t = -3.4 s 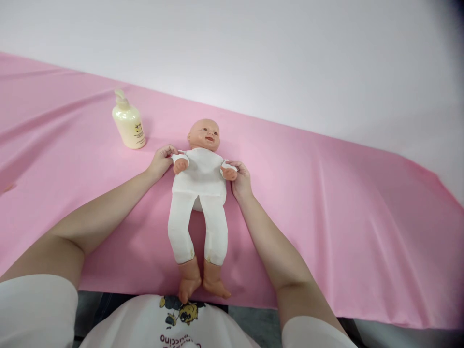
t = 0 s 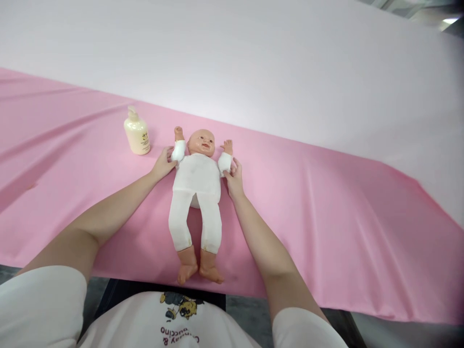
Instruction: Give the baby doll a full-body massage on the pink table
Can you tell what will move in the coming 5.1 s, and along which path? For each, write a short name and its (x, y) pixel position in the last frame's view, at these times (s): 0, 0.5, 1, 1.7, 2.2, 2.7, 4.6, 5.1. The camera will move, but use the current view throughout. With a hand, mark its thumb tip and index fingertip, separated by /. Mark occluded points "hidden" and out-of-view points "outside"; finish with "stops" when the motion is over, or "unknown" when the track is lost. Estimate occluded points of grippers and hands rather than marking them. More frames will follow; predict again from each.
left hand: (178, 162)/(177, 149) (181, 164)/(179, 161) (175, 156)/(175, 149) (171, 155)/(171, 151) (164, 153)/(158, 150) unknown

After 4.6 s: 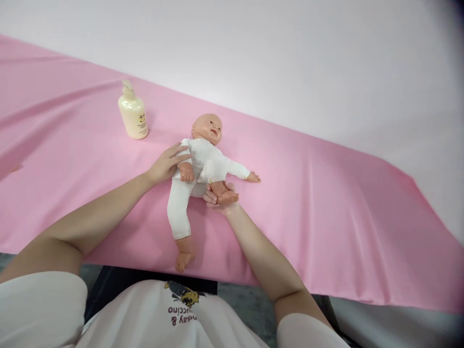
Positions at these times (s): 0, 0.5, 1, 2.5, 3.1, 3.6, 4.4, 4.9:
left hand: (182, 163)/(190, 157) (166, 143)/(165, 134) (170, 149)/(171, 134) (175, 151)/(175, 139) (181, 159)/(186, 149) (164, 140)/(163, 135) (180, 159)/(188, 151) (171, 147)/(170, 137)

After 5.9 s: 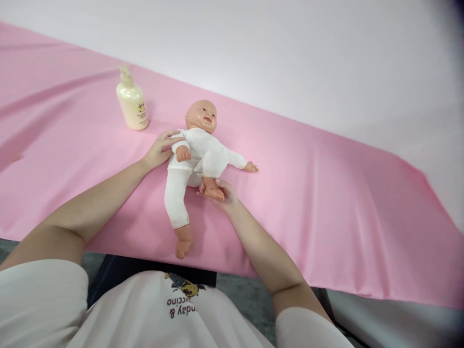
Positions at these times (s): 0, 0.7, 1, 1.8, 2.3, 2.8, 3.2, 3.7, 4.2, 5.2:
left hand: (179, 149)/(185, 140) (171, 138)/(168, 131) (170, 135)/(168, 131) (180, 150)/(182, 136) (163, 129)/(162, 125) (174, 141)/(168, 127) (182, 152)/(185, 144) (161, 129)/(153, 117) (183, 150)/(180, 137) (167, 136)/(161, 121)
right hand: (214, 179)/(202, 178) (221, 208)/(200, 202) (221, 219)/(199, 213) (220, 182)/(202, 186) (227, 229)/(215, 234) (232, 182)/(215, 198) (226, 171)/(209, 183) (229, 223)/(209, 232) (231, 189)/(209, 199) (225, 212)/(200, 215)

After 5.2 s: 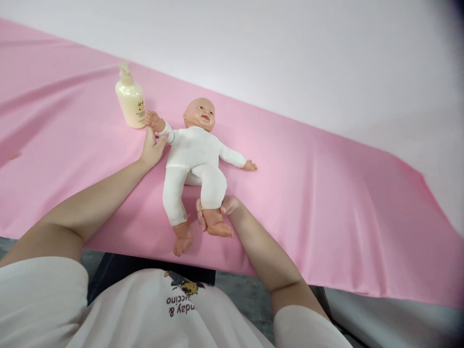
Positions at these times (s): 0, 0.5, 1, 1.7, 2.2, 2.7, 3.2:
left hand: (167, 134)/(161, 119) (163, 133)/(148, 113) (181, 148)/(176, 131) (181, 148)/(181, 139) (179, 146)/(179, 135) (180, 149)/(184, 145) (162, 130)/(155, 119)
right hand: (224, 211)/(200, 213) (239, 201)/(211, 206) (232, 169)/(215, 181) (238, 197)/(212, 205) unknown

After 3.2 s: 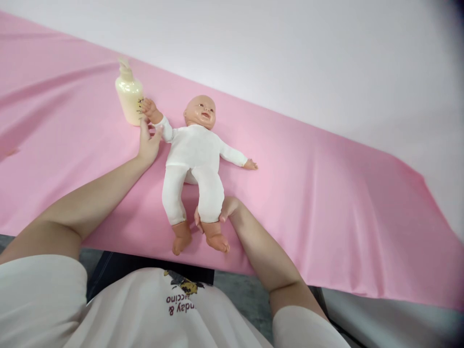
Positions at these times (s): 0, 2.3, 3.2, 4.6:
left hand: (162, 127)/(156, 116) (141, 115)/(130, 108) (148, 133)/(142, 120) (168, 178)/(183, 177)
right hand: (226, 221)/(197, 224) (221, 173)/(209, 179) (243, 152)/(239, 149) (239, 151)/(233, 151)

